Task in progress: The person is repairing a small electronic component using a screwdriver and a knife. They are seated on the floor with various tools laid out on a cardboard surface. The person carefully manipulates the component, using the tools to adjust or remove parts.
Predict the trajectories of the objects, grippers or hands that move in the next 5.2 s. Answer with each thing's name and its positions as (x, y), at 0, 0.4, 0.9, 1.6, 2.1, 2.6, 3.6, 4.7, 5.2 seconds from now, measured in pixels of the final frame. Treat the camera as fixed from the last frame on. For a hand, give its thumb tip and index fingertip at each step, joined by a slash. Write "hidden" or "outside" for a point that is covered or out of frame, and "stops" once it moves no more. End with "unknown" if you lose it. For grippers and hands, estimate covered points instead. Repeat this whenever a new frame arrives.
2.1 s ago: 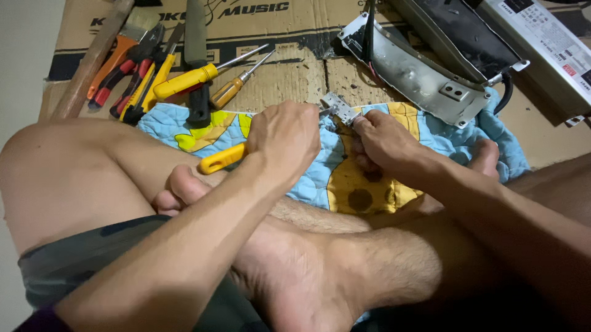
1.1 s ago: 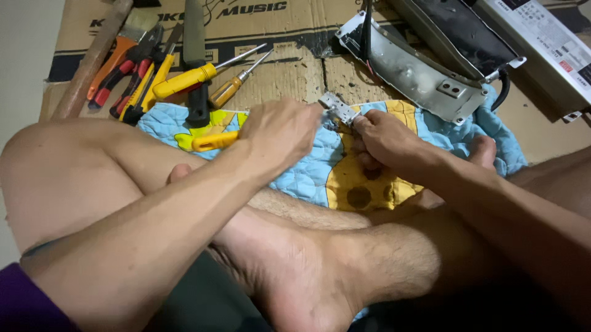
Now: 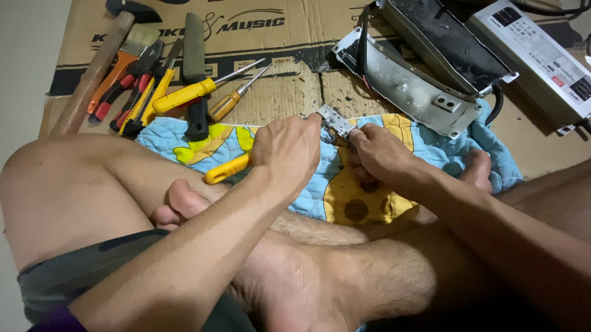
yellow-handled utility knife: (241, 163) (214, 147) (223, 143) (227, 119) (243, 112) (248, 111) (247, 111) (245, 109) (245, 126)
small grey circuit board: (339, 123) (336, 131) (333, 132) (332, 142) (331, 142) (332, 141) (332, 138) stops
left hand: (304, 136)/(307, 139) (296, 117)/(312, 104) (305, 123)/(299, 128) (311, 122)/(302, 130) (317, 131)/(307, 129) (317, 132)/(310, 132) (315, 131)/(323, 119) (311, 123)/(313, 125) (309, 126)/(315, 129)
right hand: (349, 135)/(348, 148) (359, 130)/(352, 136) (335, 143)/(335, 177) (342, 147)/(347, 126) (340, 149)/(346, 133) stops

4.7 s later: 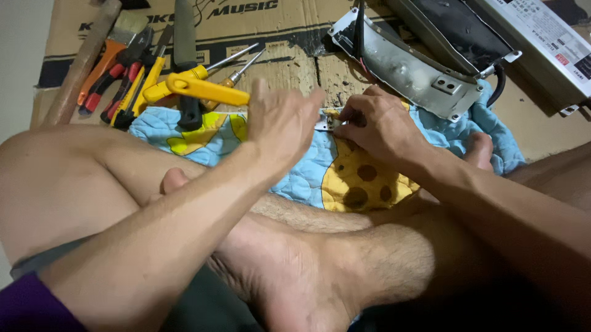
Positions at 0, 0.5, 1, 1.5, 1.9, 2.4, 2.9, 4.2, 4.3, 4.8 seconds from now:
yellow-handled utility knife: (239, 98) (240, 116) (242, 113) (244, 117) (245, 113) (242, 115) (241, 119) (240, 126) stops
small grey circuit board: (326, 123) (327, 125) (328, 123) (328, 123) (329, 124) (328, 127) (328, 124) (323, 113) stops
left hand: (307, 112)/(310, 113) (306, 115)/(312, 118) (305, 116)/(315, 117) (304, 116)/(314, 114) (306, 115)/(315, 115) (304, 121)/(317, 120) (311, 113)/(316, 119) (304, 122)/(309, 129) (300, 119)/(305, 122) (302, 118)/(310, 119)
right hand: (340, 132)/(344, 119) (337, 134)/(345, 121) (335, 132)/(343, 123) (335, 131)/(343, 124) (335, 132)/(344, 124) (336, 134)/(343, 125) (335, 134)/(345, 125) (334, 135)/(341, 130) stops

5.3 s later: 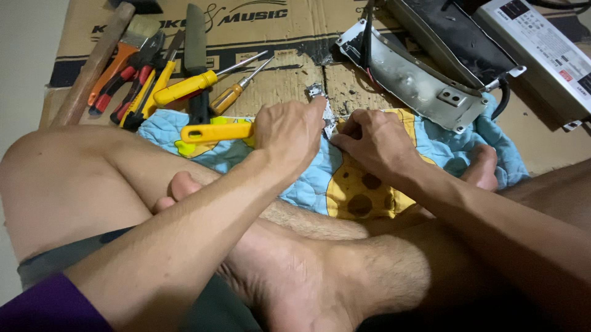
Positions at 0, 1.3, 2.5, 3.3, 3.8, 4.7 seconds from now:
yellow-handled utility knife: (244, 131) (226, 135) (241, 131) (241, 139) (235, 138) (234, 144)
small grey circuit board: (328, 117) (339, 141) (345, 135) (335, 128) stops
left hand: (314, 123)/(315, 124) (310, 116)/(301, 116) (317, 132)/(306, 133) (316, 127)/(308, 130) (313, 127)/(307, 130) (315, 132)/(307, 135)
right hand: (334, 138)/(345, 134) (357, 125)/(368, 118) (346, 145)/(350, 130) (340, 140)/(354, 132) stops

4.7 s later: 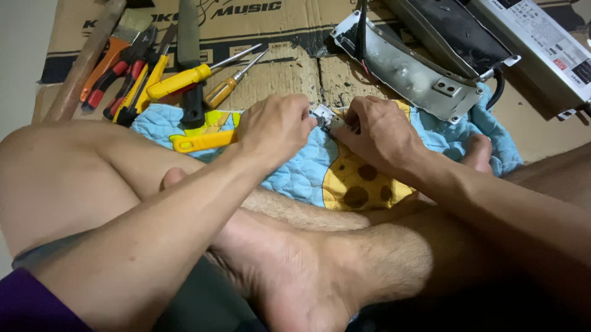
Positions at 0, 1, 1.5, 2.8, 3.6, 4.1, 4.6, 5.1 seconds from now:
yellow-handled utility knife: (229, 137) (237, 141) (231, 135) (231, 112) (247, 101) (244, 102) (244, 104) (240, 147)
small grey circuit board: (330, 119) (333, 117) (332, 117) (338, 126) (344, 125) (339, 126) (335, 119) (335, 116)
left hand: (310, 124)/(302, 128) (312, 121)/(307, 123) (310, 119)/(302, 121) (307, 110)/(304, 116) (318, 122)/(314, 125) (311, 114)/(309, 121) (308, 124)/(305, 127) (303, 124)/(308, 127)
right hand: (340, 132)/(350, 123) (336, 132)/(353, 125) (335, 131)/(354, 124) (342, 139)/(355, 124) (342, 143)/(367, 125) (347, 142)/(360, 123) (341, 143)/(363, 131) (340, 140)/(359, 133)

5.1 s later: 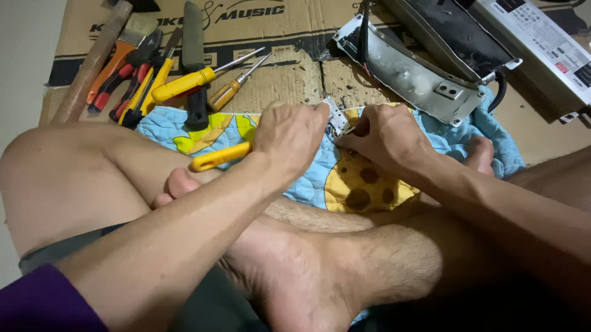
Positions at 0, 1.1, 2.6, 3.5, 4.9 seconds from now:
yellow-handled utility knife: (243, 149) (244, 138) (244, 149) (246, 136) (234, 119)
small grey circuit board: (336, 119) (338, 116) (336, 118) (343, 107) (336, 129)
left hand: (305, 127)/(310, 130) (299, 120)/(309, 123) (326, 128)/(321, 134) (320, 123)/(320, 131) (306, 119)/(300, 132)
right hand: (341, 142)/(361, 136) (337, 141)/(360, 135) (346, 141)/(355, 130) (356, 127)/(356, 119) (348, 137)/(348, 125)

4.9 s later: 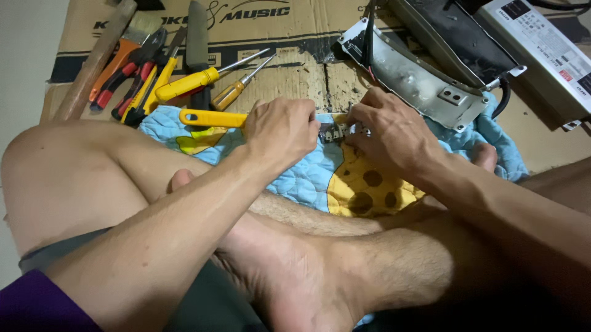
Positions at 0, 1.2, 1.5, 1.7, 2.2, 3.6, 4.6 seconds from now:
yellow-handled utility knife: (238, 121) (241, 115) (243, 118) (241, 118) (246, 119) (236, 145) (247, 115)
left hand: (311, 123)/(304, 135) (312, 124)/(308, 130) (312, 134)/(310, 139) (311, 127)/(307, 133) (318, 135)/(313, 138) (317, 123)/(311, 134) (321, 127)/(317, 136)
right hand: (352, 141)/(352, 129) (346, 136)/(350, 124) (348, 137)/(352, 125) (347, 137)/(352, 124) (349, 136)/(352, 125) (356, 130)/(350, 136) (366, 126)/(361, 134)

